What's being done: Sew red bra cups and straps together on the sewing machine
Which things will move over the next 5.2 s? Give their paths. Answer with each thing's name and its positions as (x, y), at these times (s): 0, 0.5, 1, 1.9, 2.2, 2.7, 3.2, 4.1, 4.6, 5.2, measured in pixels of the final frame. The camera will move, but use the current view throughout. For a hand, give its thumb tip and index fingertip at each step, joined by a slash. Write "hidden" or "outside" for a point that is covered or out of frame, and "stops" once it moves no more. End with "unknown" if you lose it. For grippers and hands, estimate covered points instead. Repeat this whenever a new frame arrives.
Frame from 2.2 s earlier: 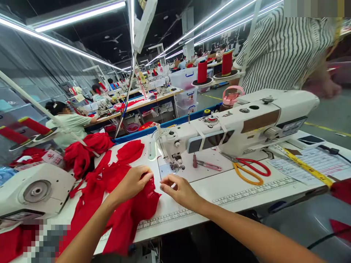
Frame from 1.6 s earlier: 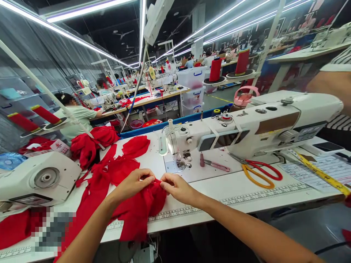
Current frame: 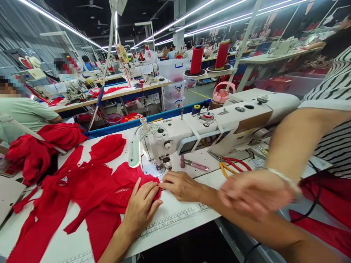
red two-cup bra piece: (127, 191) (125, 195) (127, 191) (124, 198) (140, 200) (135, 199) (136, 192) (139, 190) (143, 189) (142, 190)
left hand: (158, 198)/(160, 187) (158, 201)/(159, 187) (152, 188)/(156, 183) (143, 171)/(141, 176) (152, 174)/(150, 177) (157, 189)/(161, 179) (156, 183)/(160, 173) (156, 177)/(160, 171) stops
right hand: (168, 184)/(163, 187) (168, 184)/(160, 187) (166, 192)/(158, 192) (147, 188)/(155, 190) (161, 189)/(167, 192) (163, 188)/(164, 187) (164, 183)/(161, 180) (164, 180)/(162, 177) (165, 180)/(164, 178) (165, 181)/(164, 178)

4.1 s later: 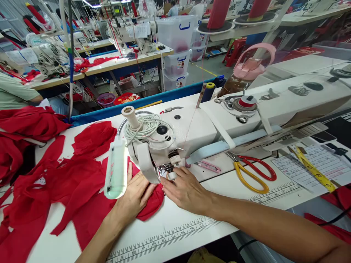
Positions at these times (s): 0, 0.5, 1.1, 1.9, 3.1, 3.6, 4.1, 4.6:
red two-cup bra piece: (132, 201) (137, 199) (136, 201) (137, 201) (136, 195) (121, 207) (88, 249) outside
left hand: (154, 183)/(159, 173) (152, 183)/(158, 177) (152, 183)/(157, 175) (153, 182)/(156, 176) (149, 175)/(148, 179) (136, 201)/(141, 188) outside unknown
right hand: (164, 186)/(161, 180) (165, 186)/(163, 181) (165, 187)/(164, 183) (165, 188)/(161, 180) (164, 183)/(160, 176) (178, 166)/(173, 164) (166, 216)/(154, 206) outside

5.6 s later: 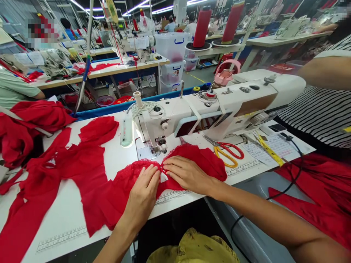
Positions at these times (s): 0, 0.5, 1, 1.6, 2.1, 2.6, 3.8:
left hand: (156, 182)/(160, 173) (154, 182)/(158, 170) (156, 181)/(157, 168) (158, 182)/(153, 163) (157, 182)/(161, 171) (157, 182)/(158, 169) (158, 182)/(156, 165)
right hand: (169, 174)/(164, 172) (168, 174)/(162, 173) (168, 173)/(161, 164) (166, 185)/(159, 162) (166, 183)/(159, 162) stops

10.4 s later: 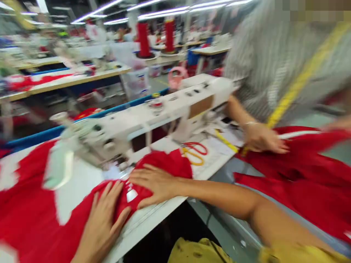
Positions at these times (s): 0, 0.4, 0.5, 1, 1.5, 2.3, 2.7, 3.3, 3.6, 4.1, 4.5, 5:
red two-cup bra piece: (131, 188) (127, 193) (127, 193) (126, 192) (124, 194) (119, 229) (103, 253) outside outside outside (54, 243) (50, 238)
left hand: (126, 205)/(125, 184) (124, 209)/(120, 187) (124, 209)/(120, 186) (124, 209)/(115, 185) (123, 207)/(114, 184) (94, 229)/(103, 223) outside/(88, 257) (75, 262)/outside outside outside (116, 208)/(114, 200) (109, 209)/(113, 198)
right hand: (137, 211)/(128, 181) (139, 211)/(126, 184) (138, 210)/(126, 183) (136, 212)/(124, 183) (132, 194)/(125, 179) (129, 207)/(123, 206) (114, 224)/(97, 232) (92, 237)/(88, 242) (93, 247)/(92, 246) (35, 211)/(24, 218) (123, 181)/(110, 189) (129, 184)/(117, 192)

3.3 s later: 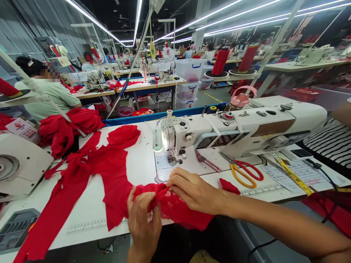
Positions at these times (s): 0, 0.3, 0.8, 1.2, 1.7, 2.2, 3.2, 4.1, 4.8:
red two-cup bra piece: (167, 203) (169, 208) (127, 189) (134, 183) (132, 179) (133, 176) (135, 175) (137, 170) (141, 166)
left hand: (152, 199)/(156, 193) (151, 202)/(158, 195) (122, 168)/(128, 162) (170, 183)/(168, 177) (165, 182)/(168, 175) (168, 178)/(169, 174) (168, 175)/(170, 170) (168, 171)/(172, 165) (167, 167)/(171, 163)
right hand: (173, 187)/(168, 190) (172, 193)/(168, 194) (137, 158)/(130, 160) (176, 167)/(165, 168) (180, 171)/(170, 173) unknown

